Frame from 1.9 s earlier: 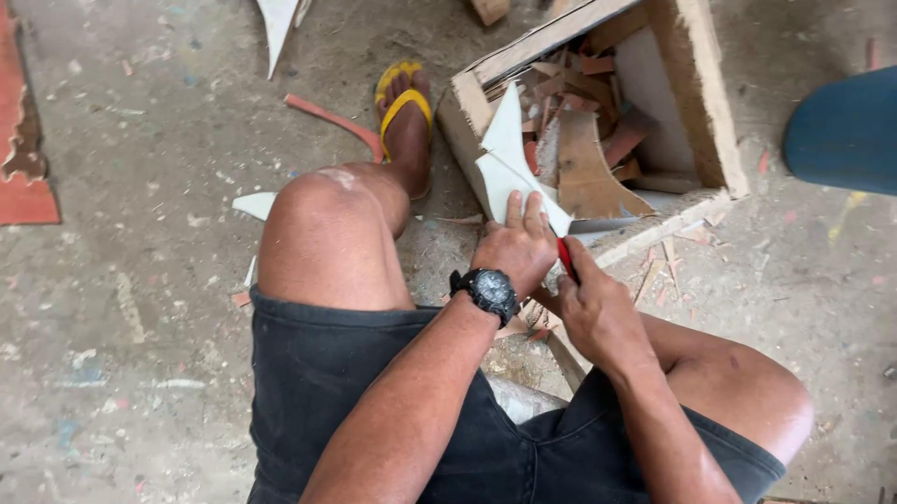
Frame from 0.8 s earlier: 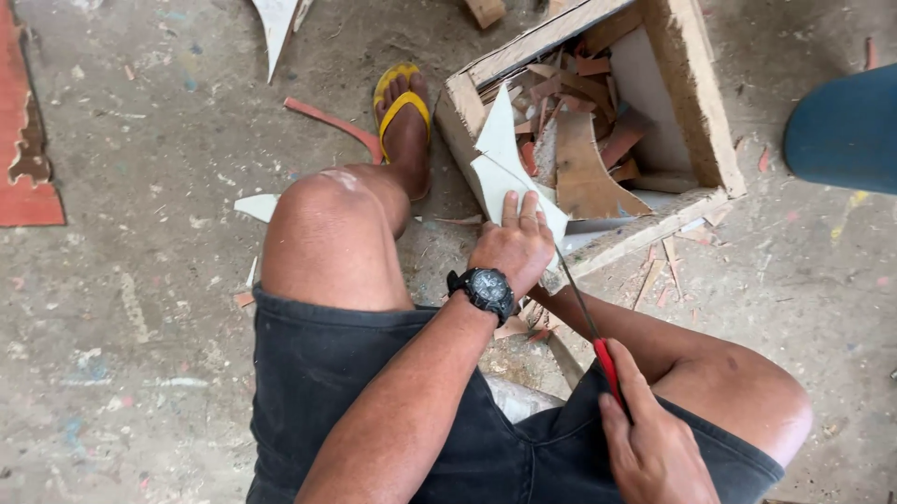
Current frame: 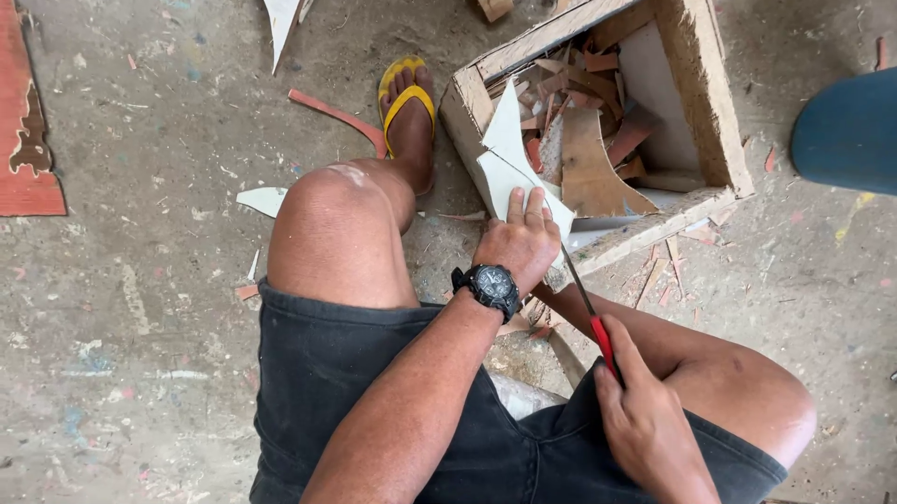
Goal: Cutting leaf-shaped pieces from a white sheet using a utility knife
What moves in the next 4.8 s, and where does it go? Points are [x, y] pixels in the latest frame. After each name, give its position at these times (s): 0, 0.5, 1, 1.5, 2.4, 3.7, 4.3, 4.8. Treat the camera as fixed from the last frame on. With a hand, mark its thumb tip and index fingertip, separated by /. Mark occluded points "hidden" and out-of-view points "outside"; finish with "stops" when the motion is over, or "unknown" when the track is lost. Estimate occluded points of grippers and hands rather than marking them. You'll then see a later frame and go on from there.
red-handled hand saw: [594, 319] [575, 290] [564, 262] [566, 263] [608, 341] [565, 260] [609, 345] [575, 275]
right hand: [602, 370]/[604, 316] [581, 337]/[582, 285] [565, 297]/[570, 254] [565, 296]/[572, 255] [617, 397]/[623, 337] [568, 291]/[574, 249] [619, 400]/[624, 342] [576, 316]/[579, 273]

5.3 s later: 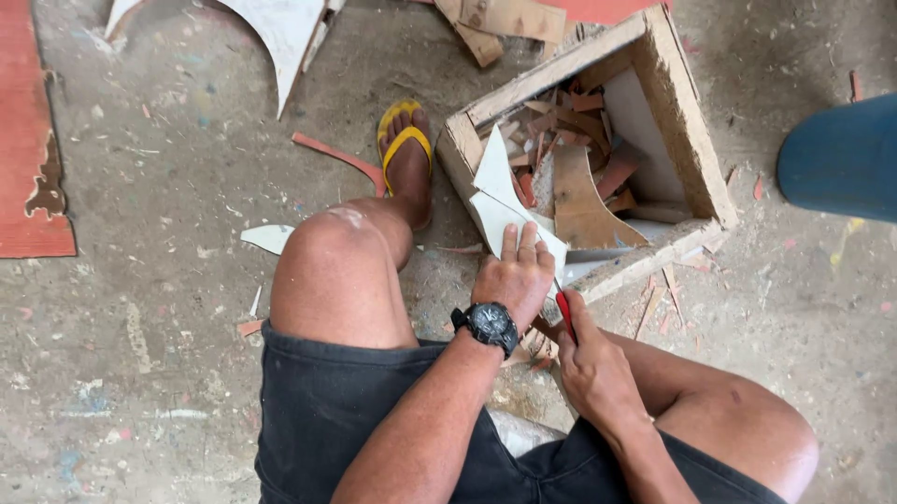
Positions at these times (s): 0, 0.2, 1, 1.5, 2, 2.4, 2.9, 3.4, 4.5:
red-handled hand saw: [562, 297] [564, 296] [564, 291] [571, 318] [562, 303] [557, 294] [566, 315] [560, 299] [553, 283]
right hand: [563, 333]/[567, 286] [566, 337]/[572, 288] [566, 328]/[569, 283] [575, 360]/[580, 305] [564, 339]/[569, 291] [558, 330]/[564, 283] [571, 361]/[573, 313] [562, 330]/[564, 290] [559, 319]/[558, 277]

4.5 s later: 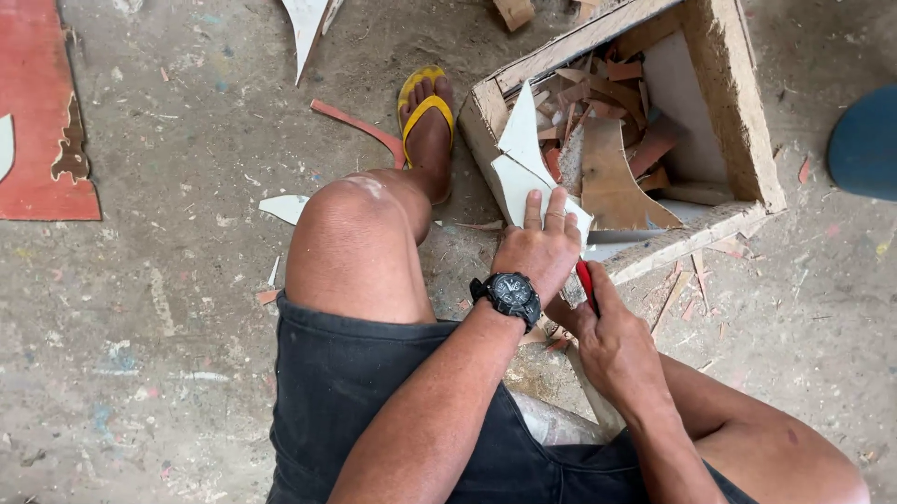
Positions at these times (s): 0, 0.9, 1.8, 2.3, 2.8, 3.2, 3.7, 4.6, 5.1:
red-handled hand saw: [582, 269] [586, 281] [593, 304] [586, 281] [619, 357] [589, 292] [588, 292] [591, 294] [626, 373]
right hand: [586, 307]/[587, 263] [588, 320]/[595, 275] [586, 336]/[591, 314] [589, 315]/[597, 271] [622, 419]/[633, 355] [595, 325]/[596, 283] [586, 325]/[592, 286] [593, 331]/[599, 284] [619, 434]/[634, 365]

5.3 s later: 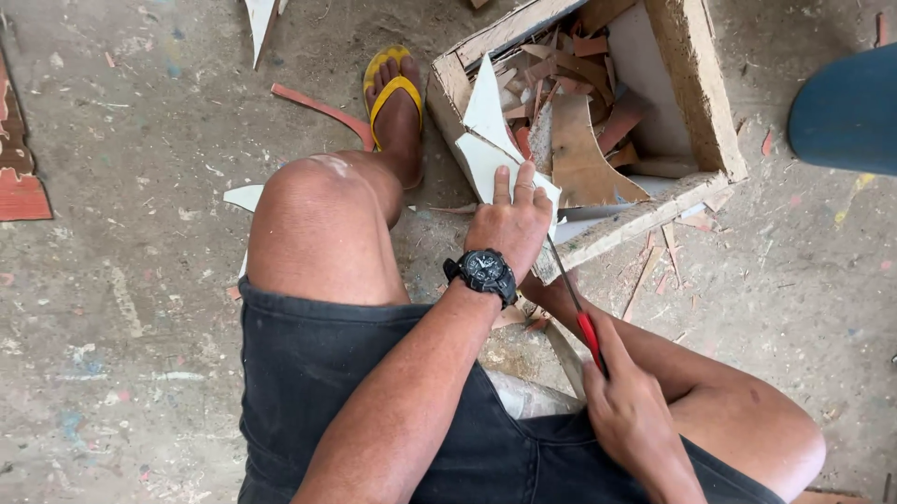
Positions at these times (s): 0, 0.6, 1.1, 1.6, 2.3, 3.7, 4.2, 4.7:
red-handled hand saw: [582, 316] [558, 267] [579, 314] [554, 266] [550, 261] [570, 310] [561, 277] [559, 278]
left hand: [531, 205]/[538, 192] [532, 205]/[541, 189] [528, 206]/[535, 192] [529, 209]/[536, 195] [532, 211]/[535, 196] [532, 212]/[540, 192] [536, 235]/[543, 193] [535, 239]/[540, 195]
right hand: [587, 366]/[588, 306] [559, 302]/[568, 256] [584, 366]/[587, 309] [562, 300]/[568, 252] [550, 295]/[559, 251] [570, 358]/[579, 303] [562, 314]/[571, 266] [559, 316]/[569, 269]

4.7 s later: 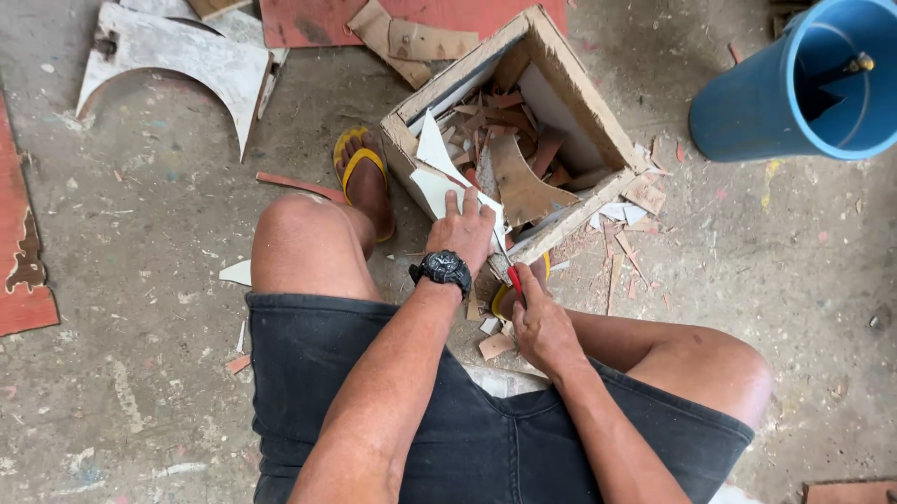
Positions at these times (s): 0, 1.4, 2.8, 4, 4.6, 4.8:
red-handled hand saw: [512, 272] [516, 277] [525, 288] [520, 275] [520, 281] [548, 279]
pointed white plywood scrap: [444, 162] [444, 167] [484, 140] stops
leaf-shaped white plywood piece: hidden [445, 207] [523, 221] [243, 345] [268, 297] [268, 297]
left hand: [488, 248]/[483, 210] [477, 220]/[483, 212] [509, 182]/[545, 207] [166, 338]/[208, 327] [195, 283]/[203, 271] [278, 234]/[277, 218]
right hand: [519, 303]/[519, 263] [518, 308]/[519, 271] [521, 314]/[521, 289] [508, 312]/[520, 273] [519, 316]/[523, 286] [538, 320]/[542, 287]

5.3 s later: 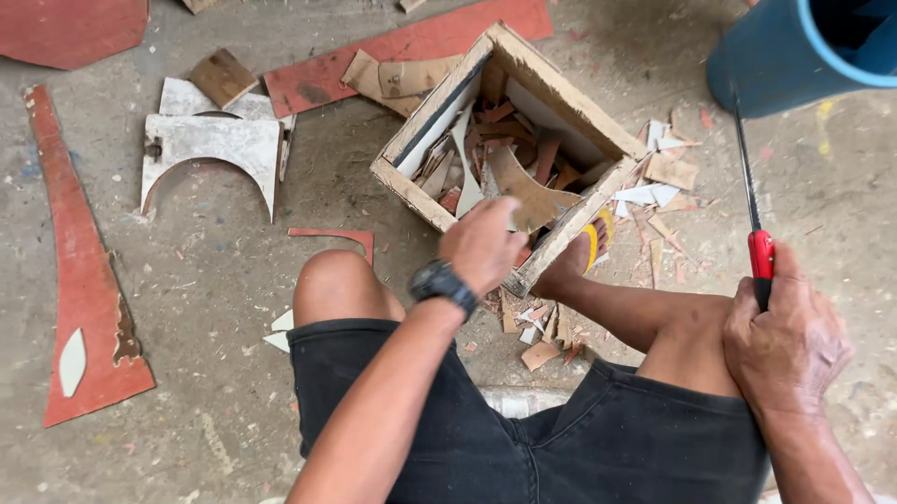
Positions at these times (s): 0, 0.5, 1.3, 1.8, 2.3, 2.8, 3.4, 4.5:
red-handled hand saw: [757, 231] [723, 221] [732, 238] [575, 316] [545, 286] [525, 278] [473, 276] [475, 286]
white plywood sheet with brown back: [527, 193] [494, 178] [506, 306] [463, 438] [484, 295] [459, 269] stops
left hand: [522, 233]/[517, 205] [524, 205]/[539, 192] [391, 276]/[456, 259] [373, 301]/[492, 327] [426, 281]/[449, 266] [412, 240]/[421, 250] [416, 240]/[419, 258] [421, 233]/[429, 256]
right hand: [752, 287]/[778, 242] [732, 272]/[747, 234] [733, 289]/[752, 257] [565, 366]/[565, 322] [525, 343]/[537, 330] [516, 320]/[528, 301] [485, 316]/[490, 272] [488, 322]/[489, 282]

